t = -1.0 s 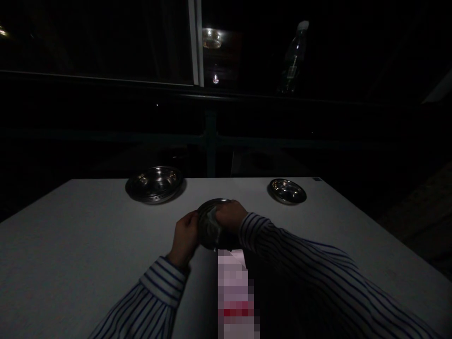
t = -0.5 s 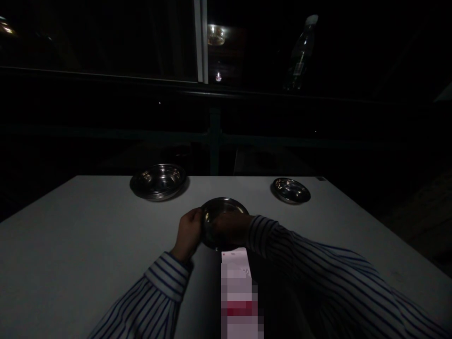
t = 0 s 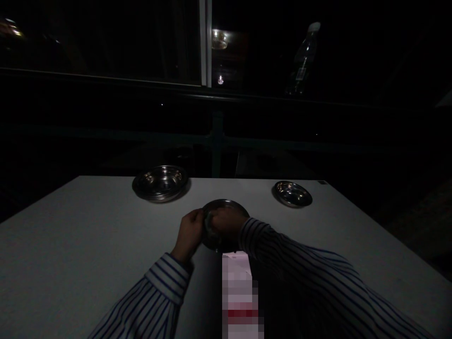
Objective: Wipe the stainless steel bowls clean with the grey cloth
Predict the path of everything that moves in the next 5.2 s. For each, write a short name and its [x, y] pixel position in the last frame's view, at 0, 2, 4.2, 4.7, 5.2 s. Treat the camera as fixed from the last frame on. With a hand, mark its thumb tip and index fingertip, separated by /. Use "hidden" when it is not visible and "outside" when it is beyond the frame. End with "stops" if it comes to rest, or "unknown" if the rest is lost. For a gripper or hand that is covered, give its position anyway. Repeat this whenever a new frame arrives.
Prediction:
right hand: [213, 224]/[212, 224] [216, 234]/[213, 233] [212, 233]/[211, 233] [213, 219]/[212, 219] [211, 229]/[208, 227]

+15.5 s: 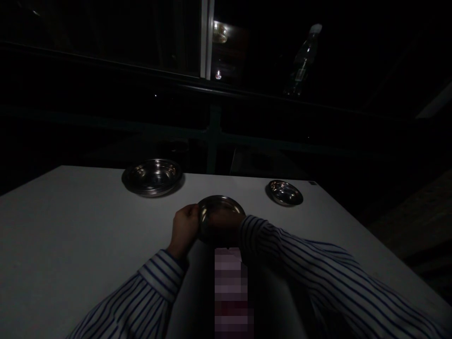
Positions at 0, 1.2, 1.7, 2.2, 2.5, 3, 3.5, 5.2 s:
grey cloth: [208, 225] [206, 221] [204, 224] [206, 227] [204, 221] [198, 219] [200, 224] hidden
left hand: [199, 206]/[202, 208] [198, 207]/[203, 208] [199, 206]/[203, 206] [198, 207]/[203, 208] [198, 207]/[205, 212] [187, 203]/[198, 217] [191, 204]/[199, 216] [199, 209]/[203, 211]
right hand: [211, 223]/[206, 224] [207, 220]/[205, 219] [205, 223]/[203, 222] [200, 231]/[205, 229] [205, 212]/[204, 210] [199, 214]/[194, 207] [199, 227]/[188, 226] unknown

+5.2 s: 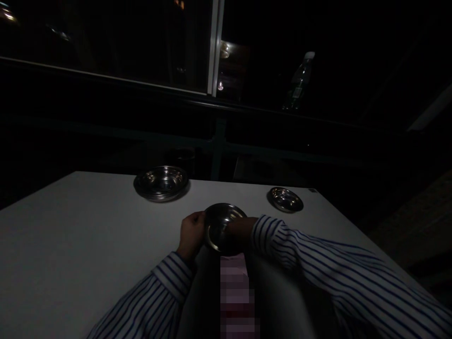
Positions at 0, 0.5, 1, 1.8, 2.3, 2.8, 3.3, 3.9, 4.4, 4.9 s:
grey cloth: hidden [214, 226] [208, 224] [207, 222] [211, 221] [213, 219] [211, 231] [227, 225] [223, 229] [218, 233]

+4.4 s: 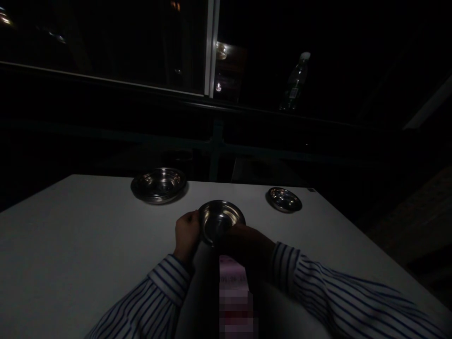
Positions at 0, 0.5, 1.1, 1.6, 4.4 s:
grey cloth: [221, 231] [215, 235] [214, 233] [234, 234] [198, 226]
left hand: [199, 211]/[203, 216] [199, 211]/[202, 216] [198, 211]/[202, 213] [199, 211]/[202, 209] [183, 201]/[193, 204]

